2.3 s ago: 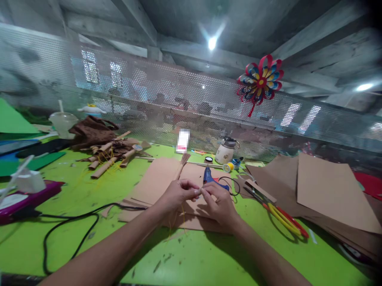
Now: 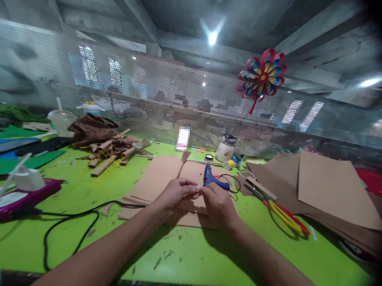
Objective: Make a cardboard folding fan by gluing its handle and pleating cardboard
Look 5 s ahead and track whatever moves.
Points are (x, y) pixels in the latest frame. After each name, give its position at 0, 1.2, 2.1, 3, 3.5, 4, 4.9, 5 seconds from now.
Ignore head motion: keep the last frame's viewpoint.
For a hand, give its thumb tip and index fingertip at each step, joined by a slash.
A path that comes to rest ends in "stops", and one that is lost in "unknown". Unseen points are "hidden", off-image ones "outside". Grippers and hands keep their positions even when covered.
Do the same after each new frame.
folded cardboard fan with yellow string: (180, 168) (180, 168) (180, 168) (186, 156) (182, 158) (179, 163) (180, 158) (181, 157)
right hand: (203, 194)/(200, 197) (210, 184)/(212, 190) (198, 196)/(197, 199) (201, 191)/(202, 198) (177, 200)/(172, 207) (187, 238)/(185, 262) (189, 186)/(182, 186) (187, 190)/(180, 183)

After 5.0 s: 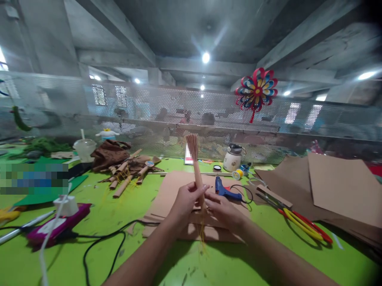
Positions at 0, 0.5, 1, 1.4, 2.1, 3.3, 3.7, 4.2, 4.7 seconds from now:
folded cardboard fan with yellow string: (198, 175) (201, 175) (198, 174) (199, 173) (197, 176) (201, 176) (205, 176) (205, 178) (204, 182)
left hand: (209, 186)/(208, 188) (204, 181)/(212, 184) (203, 186)/(208, 180) (201, 182)/(205, 177) (202, 183)/(203, 181) (205, 185)/(206, 183) stops
right hand: (205, 204)/(196, 198) (203, 211)/(201, 212) (209, 205)/(206, 208) (209, 204)/(204, 214) (211, 209)/(200, 218) (210, 204)/(199, 210) (206, 213)/(207, 221) (205, 213)/(200, 222) (202, 216)/(197, 224)

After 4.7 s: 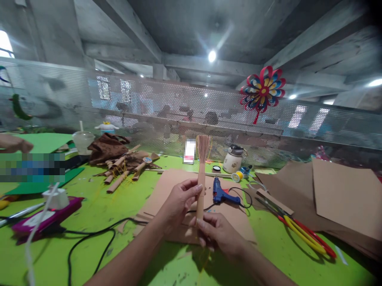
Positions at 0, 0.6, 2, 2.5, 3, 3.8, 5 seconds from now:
folded cardboard fan with yellow string: (201, 183) (201, 184) (181, 188) hidden hidden (175, 188) (175, 188)
left hand: (204, 187)/(204, 183) (204, 187)/(204, 184) (188, 184)/(185, 185) unknown
right hand: (197, 219)/(191, 227) (195, 220)/(190, 228) outside (213, 241)/(204, 242) (290, 194)/(288, 199) unknown

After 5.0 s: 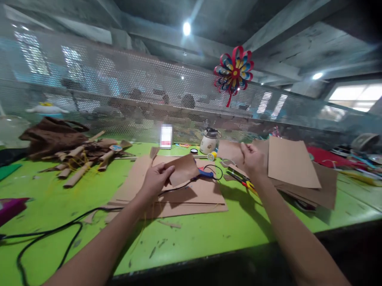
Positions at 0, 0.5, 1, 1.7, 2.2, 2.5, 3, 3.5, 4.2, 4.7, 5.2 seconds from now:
brown cardboard rectangle with folded edge: (181, 169) (184, 182) (183, 187) (190, 193) (193, 196) stops
flat brown cardboard offcut: (231, 152) (230, 166) (229, 170) (229, 178) stops
left hand: (177, 168)/(172, 176) (183, 174)/(175, 178) (181, 172)/(178, 180) (186, 178)/(187, 180) (191, 182)/(189, 181) (191, 182)/(189, 181) (190, 182)/(189, 180) (188, 184)/(189, 182) (192, 184)/(186, 195) (193, 185)/(190, 194) (193, 186)/(190, 194)
right hand: (241, 145)/(239, 149) (239, 162)/(237, 157) unknown

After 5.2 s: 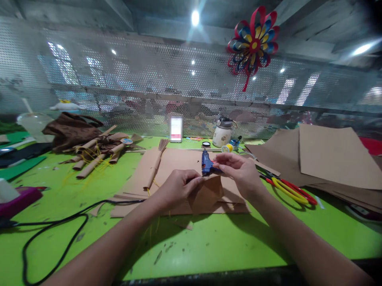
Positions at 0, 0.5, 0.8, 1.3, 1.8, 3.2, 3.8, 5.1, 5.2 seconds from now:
brown cardboard rectangle with folded edge: (207, 195) (208, 197) (208, 197) (207, 200) (208, 201) (203, 202) (207, 202) (202, 190) (202, 190)
left hand: (204, 179)/(202, 189) (205, 181)/(203, 189) (204, 184)/(204, 190) (204, 185)/(198, 192) (205, 185)/(199, 192) (204, 185)/(198, 191) (206, 185)/(199, 192) (190, 178)/(194, 174) (189, 178)/(193, 174)
right hand: (217, 164)/(217, 161) (207, 179)/(206, 185) (207, 180)/(207, 184) (206, 180)/(207, 184) (207, 179)/(209, 185) (207, 174)/(210, 183) (206, 181)/(208, 181) (211, 173)/(208, 176) (211, 173)/(209, 176)

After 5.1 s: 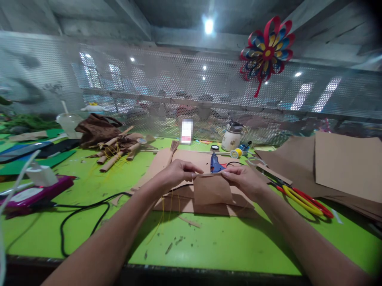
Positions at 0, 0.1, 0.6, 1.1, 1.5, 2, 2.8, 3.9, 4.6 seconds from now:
blue hot glue gun: (215, 164) (215, 164) (215, 164) (215, 164) (215, 164) (219, 165) (196, 150) (188, 154) (188, 154)
brown cardboard rectangle with folded edge: (212, 190) (212, 190) (213, 186) (220, 186) (221, 193) (223, 193) (221, 194) (221, 195) (220, 192)
left hand: (200, 178)/(204, 175) (200, 178)/(204, 175) (209, 175)/(206, 175) (216, 180)/(214, 184) (215, 202)/(217, 204) (218, 206)/(214, 208) (213, 201)/(211, 203) (213, 199)/(212, 204) (211, 197)/(213, 201)
right hand: (221, 174)/(218, 178) (221, 175)/(218, 178) (219, 174)/(218, 175) (232, 183)/(226, 185) (228, 204)/(228, 209) (227, 177)/(229, 176) (203, 155)/(206, 154) (206, 165)/(206, 167) (207, 165)/(206, 167)

